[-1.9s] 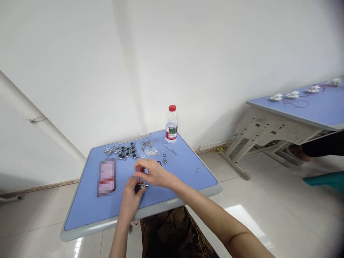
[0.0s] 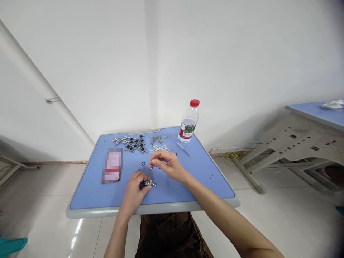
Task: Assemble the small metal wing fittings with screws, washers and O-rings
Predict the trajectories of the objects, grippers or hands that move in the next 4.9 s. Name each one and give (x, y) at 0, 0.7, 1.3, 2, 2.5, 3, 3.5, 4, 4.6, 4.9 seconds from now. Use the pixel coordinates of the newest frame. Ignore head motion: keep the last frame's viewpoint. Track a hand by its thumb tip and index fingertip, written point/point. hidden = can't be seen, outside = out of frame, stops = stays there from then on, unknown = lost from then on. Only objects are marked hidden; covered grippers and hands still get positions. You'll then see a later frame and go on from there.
red-handled screwdriver: (151, 168) (151, 171) (148, 168) (155, 169) (155, 167) (154, 168) (152, 169) (154, 170) (167, 150) (167, 151)
metal wing fitting with white washer: (148, 183) (148, 181) (148, 181) (149, 182) (149, 180) (149, 180) (149, 182) (149, 182) (143, 167) (125, 133)
left hand: (150, 183)/(150, 182) (151, 183)/(151, 182) (149, 184)/(151, 179) (151, 184)/(150, 182) (151, 184)/(151, 182) (151, 184)/(150, 183) (150, 184)/(150, 182) (151, 184)/(151, 182) (143, 169)/(143, 167) (126, 135)/(127, 133)
right hand: (151, 159)/(152, 161) (151, 165)/(151, 168) (143, 168)/(144, 171) (154, 160)/(156, 164) (154, 160)/(156, 164) (151, 165)/(151, 166) (153, 163)/(146, 166) (154, 162)/(148, 165) (178, 136)/(174, 136) (176, 137)/(172, 137)

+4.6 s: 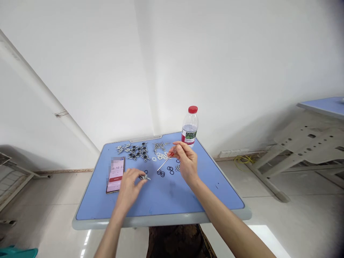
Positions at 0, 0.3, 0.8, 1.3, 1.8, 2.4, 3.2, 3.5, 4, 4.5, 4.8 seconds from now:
red-handled screwdriver: (167, 159) (167, 160) (168, 162) (168, 163) (169, 162) (171, 161) (170, 161) (170, 161) (176, 184) (178, 186) (179, 186)
metal wing fitting with white washer: (144, 177) (127, 143) (136, 141) (134, 143) stops
metal wing fitting with black center: hidden hidden hidden hidden hidden hidden (143, 164) (140, 167) (144, 184) stops
bunch of black-centered wing fittings: (138, 152) (138, 152) (138, 152) (140, 152) (148, 155) (151, 155) (148, 156) stops
left hand: (145, 178)/(145, 176) (128, 144)/(129, 142) (138, 142)/(137, 141) (130, 156)/(136, 149) (138, 157)/(142, 152) (140, 154)/(147, 146) (146, 171)/(152, 165) (140, 170)/(144, 165) (142, 186)/(143, 179) (139, 187)/(145, 180) (139, 175)/(146, 169)
right hand: (177, 145)/(174, 144) (176, 146)/(172, 145) (174, 148)/(170, 148) (173, 148)/(168, 149) (174, 148)/(169, 148) (177, 146)/(172, 146) (176, 146)/(171, 146) (174, 146)/(170, 147) (157, 167)/(154, 171) (160, 165)/(157, 170) (160, 163)/(158, 168)

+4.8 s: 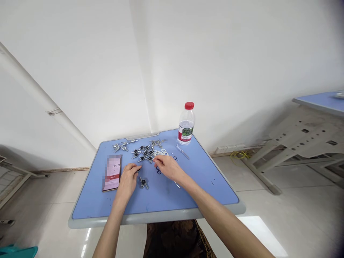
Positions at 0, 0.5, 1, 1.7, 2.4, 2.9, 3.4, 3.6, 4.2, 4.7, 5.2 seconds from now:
red-handled screwdriver: (175, 183) (176, 169) (180, 167) hidden hidden hidden (177, 176) (181, 174) (180, 175) (189, 164) (197, 155)
metal wing fitting with black center: (144, 182) (144, 185) (148, 185) (150, 186) (151, 186) (148, 187) (148, 188) (151, 186) stops
left hand: (136, 172)/(143, 166) (140, 189)/(149, 180) (152, 188)/(151, 175) (150, 187)/(149, 177) (150, 190)/(151, 178) (151, 190)/(152, 181) (151, 189)/(152, 183) (150, 188)/(152, 184) (147, 188)/(150, 186) (146, 187)/(151, 181) (142, 187)/(148, 178)
right hand: (157, 160)/(154, 166) (166, 146)/(161, 147) (172, 142)/(168, 143) (169, 149)/(166, 150) (159, 145)/(161, 142) (157, 184)/(151, 187) (156, 189)/(150, 187) (159, 182)/(155, 181) (156, 189)/(159, 191) (170, 157)/(168, 158) (173, 151)/(170, 153)

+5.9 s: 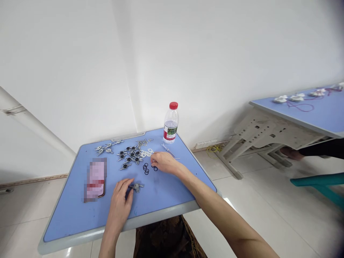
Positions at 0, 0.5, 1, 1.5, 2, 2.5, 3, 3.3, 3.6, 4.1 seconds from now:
black rubber O-ring: (153, 166) (150, 161) (132, 183) (133, 183) (130, 183) (135, 185) hidden hidden hidden hidden
left hand: (130, 189)/(134, 179) (129, 187)/(133, 180) (132, 187)/(134, 190) (131, 186)/(133, 191) (129, 185)/(130, 190) (133, 188)/(136, 190) (129, 188)/(134, 183) (131, 189)/(138, 183) stops
right hand: (153, 163)/(153, 165) (151, 158)/(150, 159) (134, 181)/(132, 183) (136, 180)/(133, 184) (154, 161)/(149, 164) (140, 182)/(137, 186) (142, 187)/(141, 191) (141, 185)/(139, 189) (140, 181)/(138, 185) (145, 160)/(143, 163)

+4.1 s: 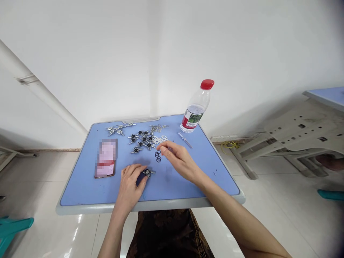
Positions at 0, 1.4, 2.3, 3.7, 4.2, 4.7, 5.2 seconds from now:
white washer: hidden hidden (156, 142) hidden hidden (148, 170) (148, 171)
left hand: (144, 175)/(148, 167) (141, 175)/(146, 167) (141, 174)/(146, 166) (146, 173)/(146, 176) (142, 175)/(147, 166) stops
right hand: (161, 147)/(157, 151) (181, 129)/(182, 139) (159, 143)/(159, 141) (154, 171)/(152, 174) (155, 172)/(154, 177) (152, 168)/(151, 172) (155, 164)/(153, 165)

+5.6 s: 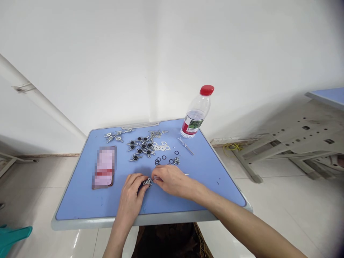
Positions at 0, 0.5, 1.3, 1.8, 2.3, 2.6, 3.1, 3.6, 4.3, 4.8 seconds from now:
red-handled screwdriver: (185, 175) (185, 179) (177, 160) (192, 152) (188, 142) (191, 142) (185, 143) (186, 140) (160, 159) (156, 162)
left hand: (147, 183)/(150, 179) (145, 186)/(148, 182) stops
right hand: (156, 178)/(155, 182) (157, 184)/(155, 187) (168, 159)/(166, 162) (191, 133)/(184, 148) (182, 142)/(186, 145) (187, 139)/(192, 144) (182, 140)/(187, 145) (182, 138)/(187, 144) (156, 156)/(161, 162) (153, 159)/(157, 166)

